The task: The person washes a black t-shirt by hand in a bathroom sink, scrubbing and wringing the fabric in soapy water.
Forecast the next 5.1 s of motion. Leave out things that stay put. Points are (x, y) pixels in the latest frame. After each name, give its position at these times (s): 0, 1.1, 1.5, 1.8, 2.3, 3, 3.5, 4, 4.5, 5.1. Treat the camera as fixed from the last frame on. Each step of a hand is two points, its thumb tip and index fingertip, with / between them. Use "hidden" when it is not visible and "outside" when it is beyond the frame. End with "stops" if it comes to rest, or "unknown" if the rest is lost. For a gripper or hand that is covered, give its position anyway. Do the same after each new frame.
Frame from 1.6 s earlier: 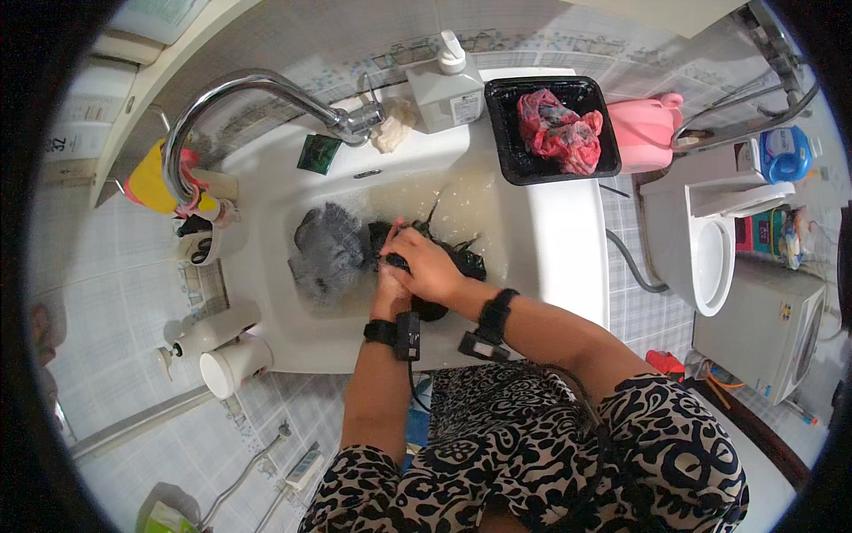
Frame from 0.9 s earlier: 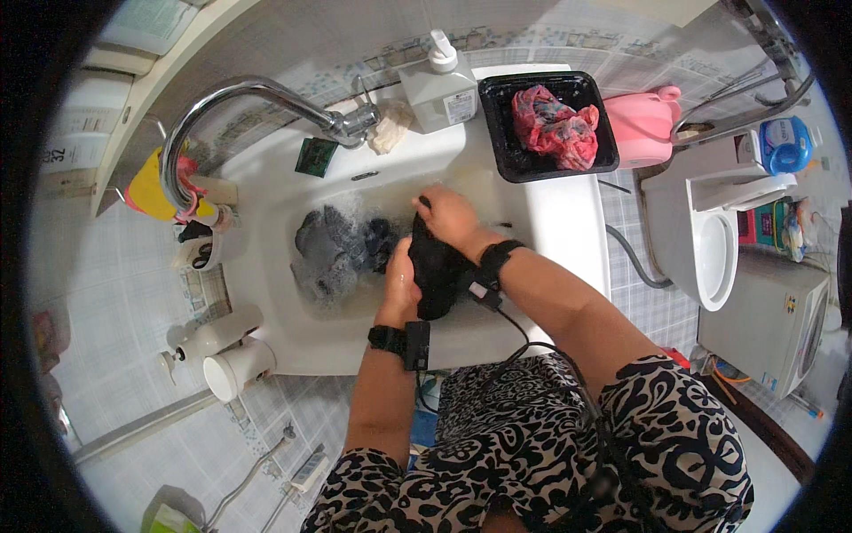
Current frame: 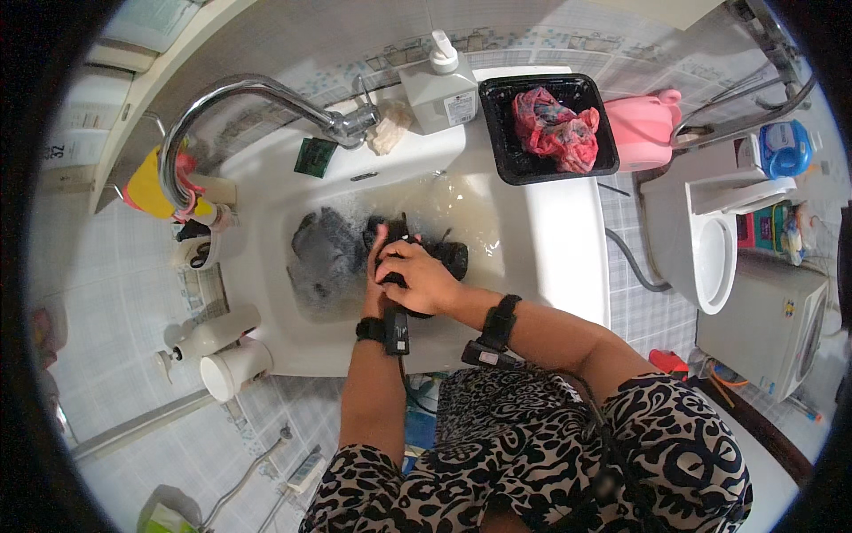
left hand: (375, 241)/(393, 227) (399, 229)/(389, 224) (371, 224)/(383, 226) (386, 247)/(392, 234) (390, 237)/(407, 233) (385, 218)/(394, 221) (381, 239)/(395, 231) (394, 235)/(409, 239) (385, 217)/(371, 212) (369, 241)/(388, 228)
right hand: (388, 283)/(384, 274) (445, 219)/(448, 208) (417, 250)/(404, 241) (383, 267)/(384, 249) (396, 239)/(404, 232) (434, 209)/(424, 195) (383, 245)/(389, 234) (407, 224)/(409, 213) (427, 223)/(425, 205) (375, 258)/(376, 245)

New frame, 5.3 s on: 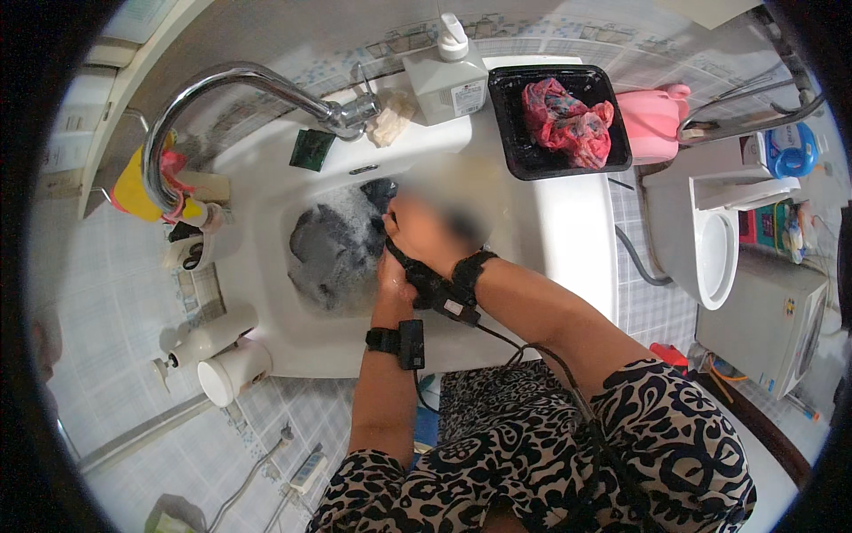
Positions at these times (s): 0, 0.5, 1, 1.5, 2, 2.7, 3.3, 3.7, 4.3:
black t-shirt with white lettering: (421, 264) (432, 245) (428, 240) (429, 248) (410, 250) (421, 259) (426, 287) (364, 279) (378, 269)
left hand: (389, 231)/(404, 228) (398, 216)/(405, 209) (397, 214)/(393, 204) (395, 232)/(406, 225) (369, 246)/(385, 230) (377, 276)/(385, 252) (399, 285)/(367, 232) (283, 305)/(278, 268) (279, 277)/(282, 258)
right hand: (389, 222)/(397, 217) (430, 197)/(434, 185) (444, 215)/(432, 204) (392, 232)/(396, 226) (453, 197)/(453, 203) (437, 213)/(426, 204) (380, 290)/(385, 272) (425, 279)/(408, 236) (474, 270)/(449, 239)

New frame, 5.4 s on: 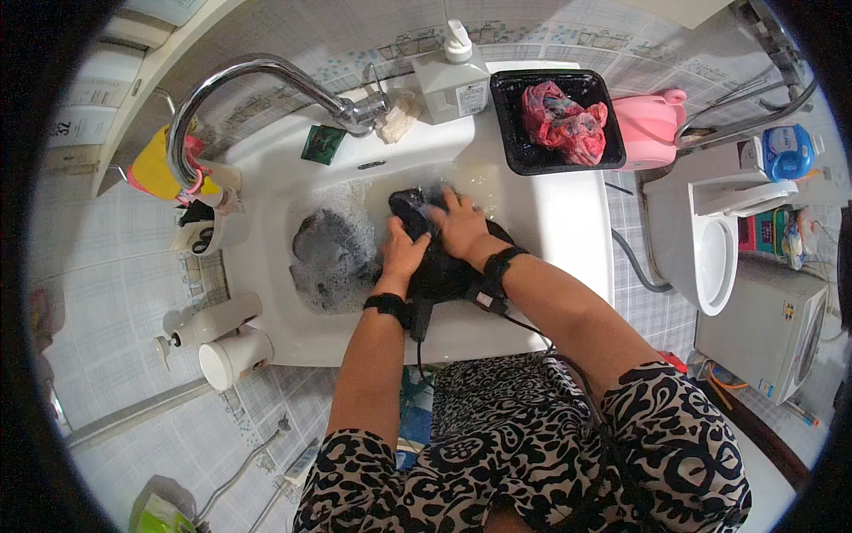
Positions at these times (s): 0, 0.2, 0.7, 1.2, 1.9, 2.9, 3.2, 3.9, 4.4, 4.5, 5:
left hand: (428, 233)/(395, 214) (405, 229)/(389, 220) (385, 235)/(406, 228) (386, 236)/(410, 229) (400, 223)/(379, 230) (409, 241)/(416, 234) (396, 231)/(389, 221) (384, 240)/(397, 226) (397, 231)/(402, 231) (384, 230)/(402, 231) (390, 231)/(395, 234)
right hand: (446, 234)/(436, 204) (449, 215)/(443, 202) (402, 273)/(396, 260) (399, 260)/(406, 248) (439, 213)/(435, 204) (428, 219)/(431, 210) (441, 207)/(444, 181) (406, 275)/(394, 261) (408, 230)/(417, 217) (398, 252)/(406, 231) (426, 197)/(434, 193)

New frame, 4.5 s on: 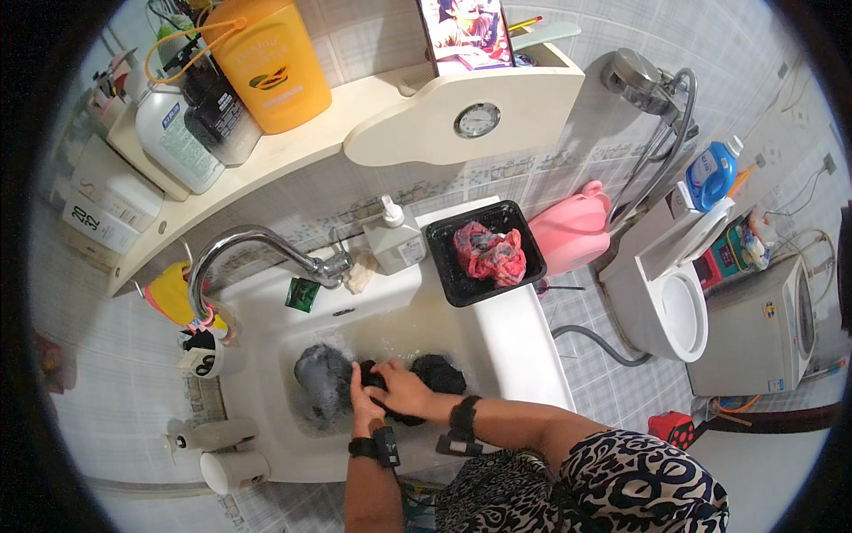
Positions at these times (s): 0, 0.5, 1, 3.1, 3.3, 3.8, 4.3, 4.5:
left hand: (360, 365)/(377, 366) (366, 366)/(371, 369) (383, 368)/(358, 359) (383, 369)/(365, 359) (355, 354)/(364, 358) (363, 365)/(373, 364) (356, 364)/(364, 365) (358, 359)/(353, 362)
right hand: (374, 382)/(378, 364) (392, 335)/(399, 331) (403, 355)/(396, 339) (406, 350)/(395, 333) (382, 362)/(377, 364) (366, 352)/(367, 348) (387, 338)/(389, 330) (406, 345)/(396, 329)

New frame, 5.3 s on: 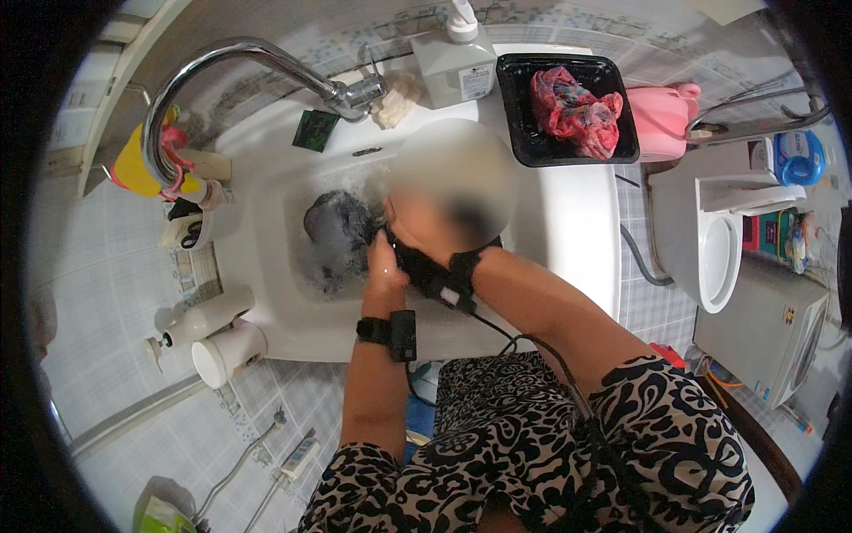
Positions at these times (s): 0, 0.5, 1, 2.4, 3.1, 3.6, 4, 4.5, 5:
black t-shirt with white lettering: (431, 253) (421, 251) (390, 240) (431, 229) (418, 237) (404, 244) (410, 246) (432, 232) (412, 240)
left hand: (376, 222)/(394, 218) (367, 224)/(394, 212) (290, 242)/(309, 227) (407, 249)/(399, 206) (403, 235)/(389, 228) (369, 225)/(393, 221) (392, 233)/(393, 229) (396, 221)/(392, 225) (387, 229)/(405, 225)
right hand: (387, 212)/(394, 206) (404, 187)/(411, 187) (451, 225)/(446, 202) (460, 186)/(467, 176) (459, 212)/(442, 179) (378, 239)/(378, 225) (389, 231)/(391, 218) (459, 181)/(468, 170) (395, 260)/(390, 238)

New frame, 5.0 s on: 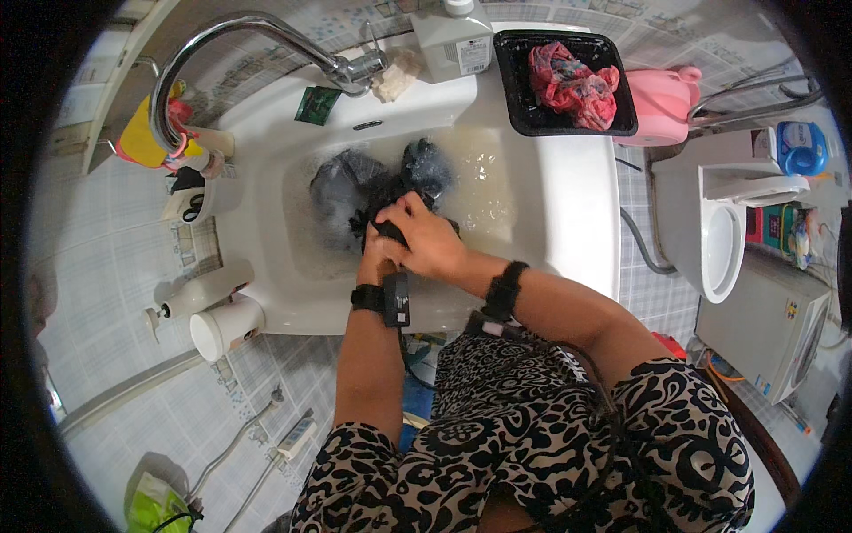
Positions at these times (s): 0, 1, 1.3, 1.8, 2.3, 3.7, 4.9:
black t-shirt with white lettering: (410, 213) (425, 217) (429, 210) (417, 218) (419, 225) (389, 226) (330, 243)
left hand: (386, 203)/(403, 200) (386, 201)/(403, 199) (379, 199)/(394, 202) (383, 189)/(389, 201) (380, 207)/(392, 204) (362, 246)/(355, 224) (256, 267)/(234, 239)
right hand: (393, 231)/(387, 210) (424, 160)/(427, 158) (451, 152)/(456, 148) (427, 205)/(409, 181) (394, 203)/(397, 193) (414, 246)/(379, 206) (387, 25)/(360, 75)

